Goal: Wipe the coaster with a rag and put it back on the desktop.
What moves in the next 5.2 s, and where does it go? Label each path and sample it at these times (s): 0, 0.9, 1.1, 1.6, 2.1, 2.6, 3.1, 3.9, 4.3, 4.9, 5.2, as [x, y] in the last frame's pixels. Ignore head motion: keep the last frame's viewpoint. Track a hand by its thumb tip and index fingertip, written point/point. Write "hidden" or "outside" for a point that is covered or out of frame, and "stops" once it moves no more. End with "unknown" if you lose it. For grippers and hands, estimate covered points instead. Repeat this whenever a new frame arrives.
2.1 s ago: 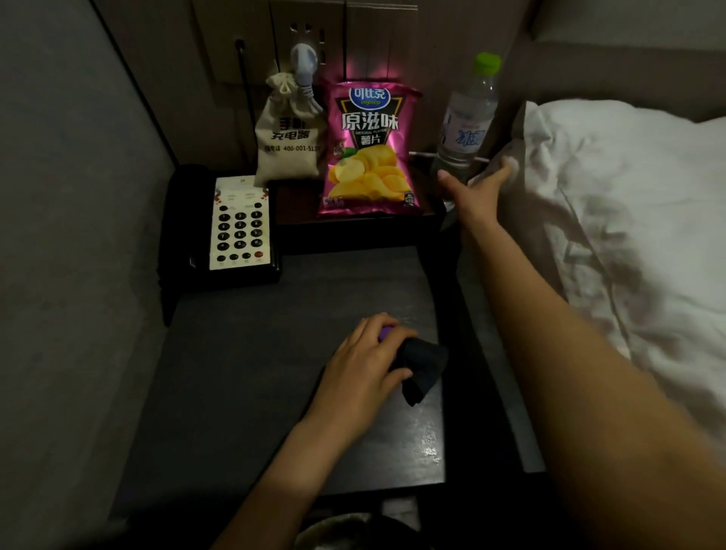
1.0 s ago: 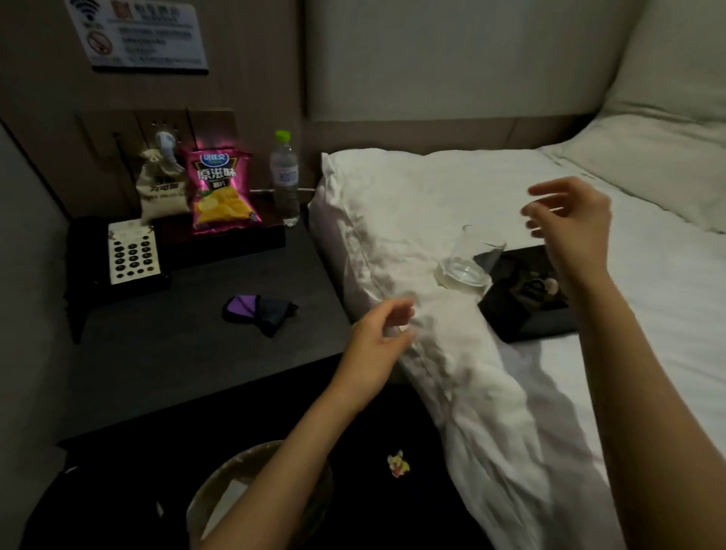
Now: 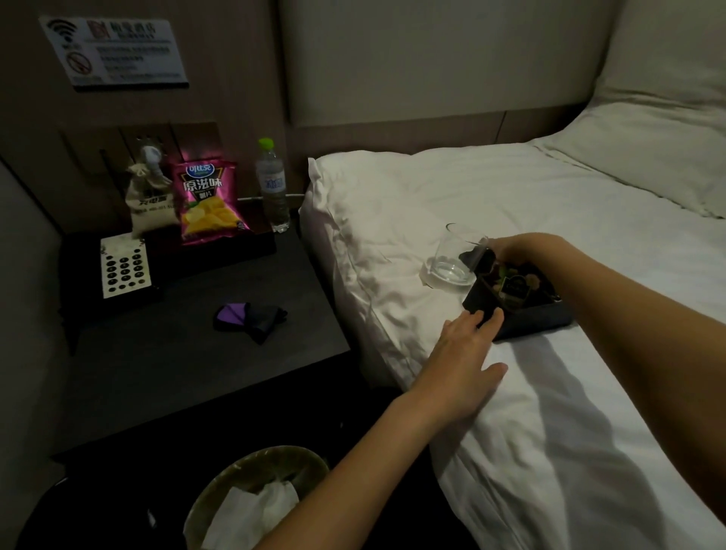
black and purple rag: [250, 319] [250, 319] [245, 317] [232, 314] [264, 261] [218, 259] [210, 264] [161, 289] [170, 283] [199, 270] [151, 312]
black rectangular coaster tray: [479, 257] [299, 150] [179, 254] [159, 282] [155, 295] [174, 293] [183, 288] [226, 280] [221, 275] [201, 289] [197, 275]
left hand: [502, 358]/[496, 303] [283, 242]/[289, 225] [186, 249]/[214, 240] [104, 278]/[125, 274] [83, 287]/[117, 279] [109, 284]/[139, 274] [122, 281]/[149, 269] [155, 290]/[191, 277] [144, 278]/[187, 269] [147, 284]/[184, 274] [121, 285]/[166, 280]
right hand: [481, 267]/[483, 264] [335, 188]/[300, 134] [206, 280]/[187, 228] [241, 331]/[241, 296] [266, 269]/[263, 256] [226, 275]/[232, 254] [219, 275]/[220, 262] [163, 317]/[161, 278] [181, 303]/[175, 270] [202, 291]/[205, 258] [168, 334]/[142, 302]

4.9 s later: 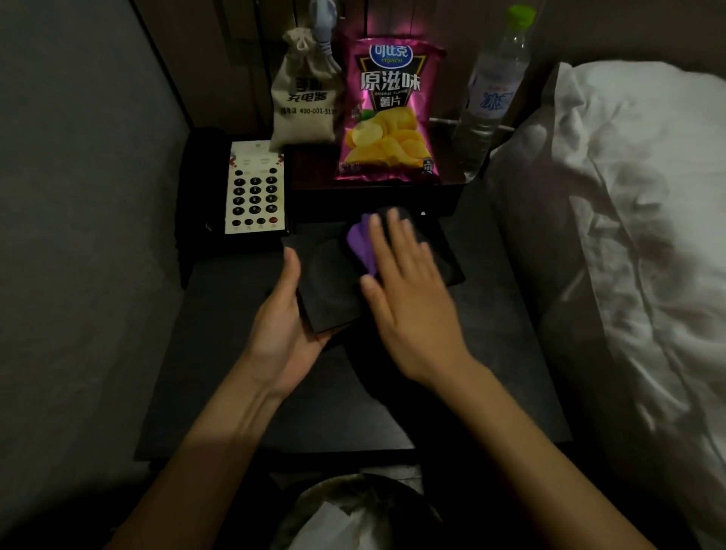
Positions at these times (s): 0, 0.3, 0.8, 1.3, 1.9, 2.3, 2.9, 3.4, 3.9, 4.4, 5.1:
black and purple rag: [370, 240] [290, 301] [453, 257] [453, 296] [431, 286] [443, 288] [448, 299] [447, 301] [445, 300] [441, 304] [386, 356]
black rectangular coaster tray: [365, 272] [365, 248] [346, 265] [369, 259] [365, 251] [365, 252] [362, 252] stops
left hand: [291, 248]/[346, 241] [254, 240]/[322, 252] [288, 255]/[308, 252] [305, 258]/[331, 254] [308, 277]/[296, 251] [316, 278]/[293, 250] [312, 281]/[292, 257] [317, 288]/[291, 256] [303, 278]/[303, 262] [306, 278]/[300, 256] [381, 356]/[382, 319]
right hand: [364, 274]/[378, 217] [305, 337]/[279, 276] [473, 261]/[455, 252] [440, 272]/[442, 268] [430, 261]/[436, 245] [435, 259]/[428, 251] [426, 256]/[418, 268] [424, 258]/[417, 263] [425, 257]/[421, 265] [421, 261]/[414, 262] [389, 318]/[382, 323]

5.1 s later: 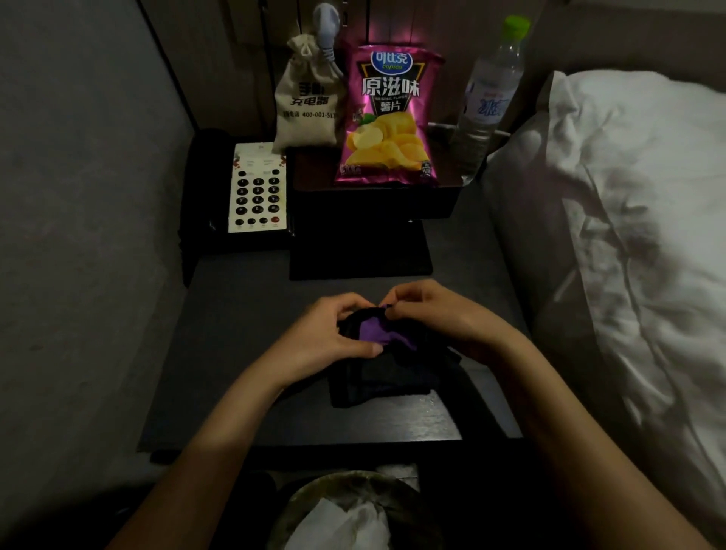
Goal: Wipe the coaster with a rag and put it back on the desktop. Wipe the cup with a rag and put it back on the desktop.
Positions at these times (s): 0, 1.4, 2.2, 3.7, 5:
black and purple rag: [383, 352] [388, 376] [388, 376] [419, 278] [421, 297]
clear glass cup: hidden outside outside [346, 288] [390, 300]
left hand: [379, 352]/[381, 316] outside [674, 406]/[620, 265] [364, 280]/[337, 256] [397, 297]/[388, 288]
right hand: [387, 315]/[380, 320] outside outside [412, 266]/[406, 268] [436, 257]/[380, 270]

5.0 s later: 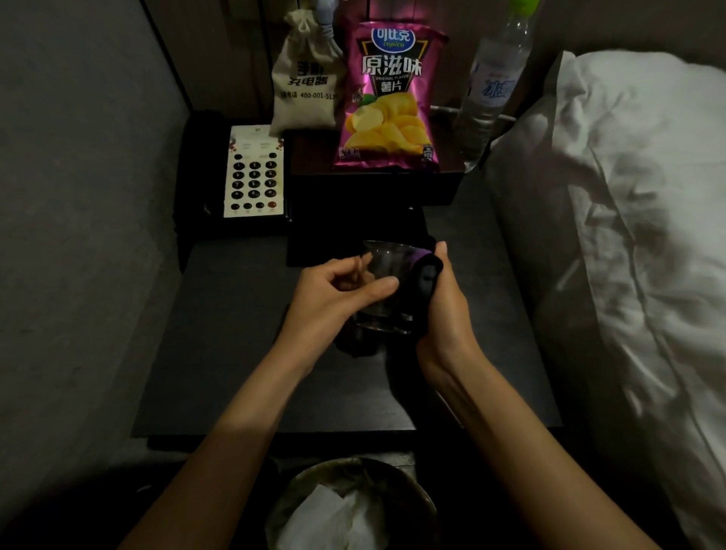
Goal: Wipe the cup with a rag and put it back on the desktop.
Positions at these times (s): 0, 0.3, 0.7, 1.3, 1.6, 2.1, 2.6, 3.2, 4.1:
black and purple rag: [420, 284] [428, 287] [442, 278] [448, 281] [446, 283] [439, 285] [435, 292] [410, 297] [389, 319]
clear glass cup: [388, 287] [391, 282] [405, 280] [408, 277] [405, 274] [401, 275] [403, 266] [374, 276] [330, 240]
left hand: [395, 284]/[386, 275] [383, 273]/[379, 267] [395, 282]/[384, 261] [397, 284]/[398, 272] [391, 271]/[384, 258] [406, 297]/[388, 273] [388, 274]/[390, 262] [383, 297]/[368, 249] [348, 263]/[319, 217]
right hand: [436, 244]/[379, 257] [446, 246]/[387, 257] [455, 247]/[391, 256] [456, 246]/[396, 252] [448, 244]/[394, 249] [452, 251]/[392, 255] [441, 246]/[386, 249] [428, 250]/[378, 256] [383, 274]/[362, 278]

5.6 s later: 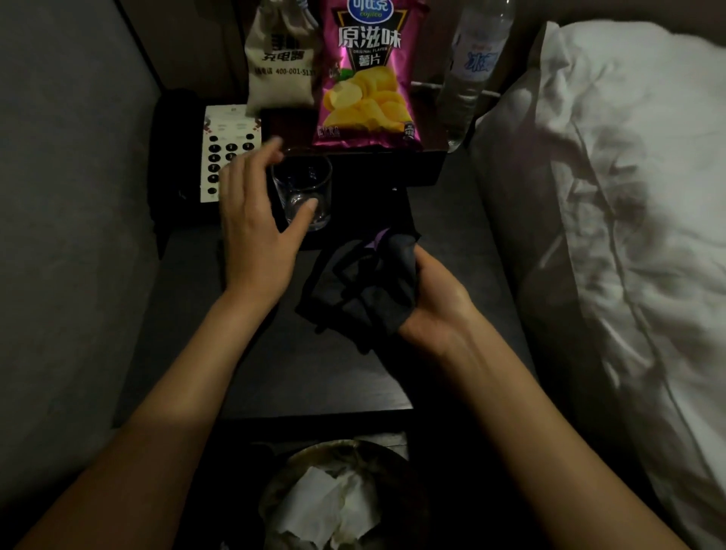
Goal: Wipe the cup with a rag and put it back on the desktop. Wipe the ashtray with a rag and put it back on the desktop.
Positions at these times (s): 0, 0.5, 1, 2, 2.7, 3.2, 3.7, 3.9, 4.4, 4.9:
black and purple rag: [370, 284] [358, 322] [367, 350] [367, 350] [367, 350] [400, 263] [361, 297] [367, 298] [358, 306] [382, 274]
white round ashtray: hidden hidden outside [716, 293] [319, 247] [324, 253] [344, 269] [348, 275] [346, 284] [371, 243]
left hand: [308, 195]/[276, 145] [343, 302]/[356, 291] [416, 350]/[414, 313] [509, 359]/[500, 337] [287, 231]/[309, 231] [292, 233]/[315, 232] [334, 242]/[360, 250] [344, 252]/[368, 264] [345, 279]/[352, 276] [352, 265]/[356, 257]
right hand: [374, 242]/[356, 246] [384, 257]/[389, 291] [493, 291]/[488, 289] [669, 344]/[678, 328] [365, 310]/[390, 268] [415, 236]/[430, 255] [370, 274]/[381, 244] [374, 266]/[379, 240] [378, 263]/[367, 257] [406, 255]/[396, 247]

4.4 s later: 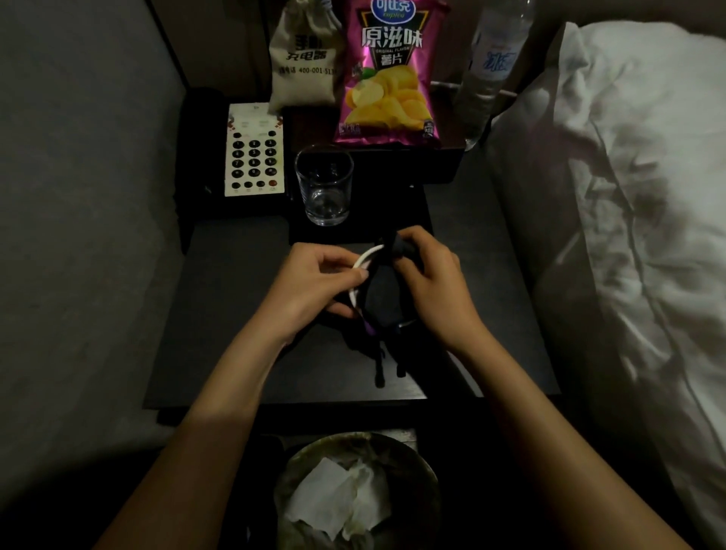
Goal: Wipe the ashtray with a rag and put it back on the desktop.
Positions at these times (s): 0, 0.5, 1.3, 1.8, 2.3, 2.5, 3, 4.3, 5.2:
black and purple rag: [386, 293] [407, 263] [402, 288] [415, 253] [425, 258] [412, 277] [420, 251] [404, 255] [417, 252]
white round ashtray: [368, 276] [391, 236] [371, 297] [391, 231] [388, 254] [376, 284] [388, 234] [373, 239] [389, 214]
left hand: [366, 271]/[373, 268] [373, 258]/[377, 250] [371, 278]/[374, 276] [379, 258]/[380, 249] [382, 266]/[386, 259] [382, 283]/[382, 268] [381, 265]/[384, 247] [361, 251]/[356, 226] [374, 231]/[362, 202]
right hand: [398, 256]/[388, 251] [425, 249]/[415, 241] [391, 261]/[381, 255] [427, 238]/[415, 235] [428, 233]/[419, 235] [404, 250]/[397, 244] [429, 235]/[416, 233] [426, 230]/[425, 257] [432, 237]/[409, 244]

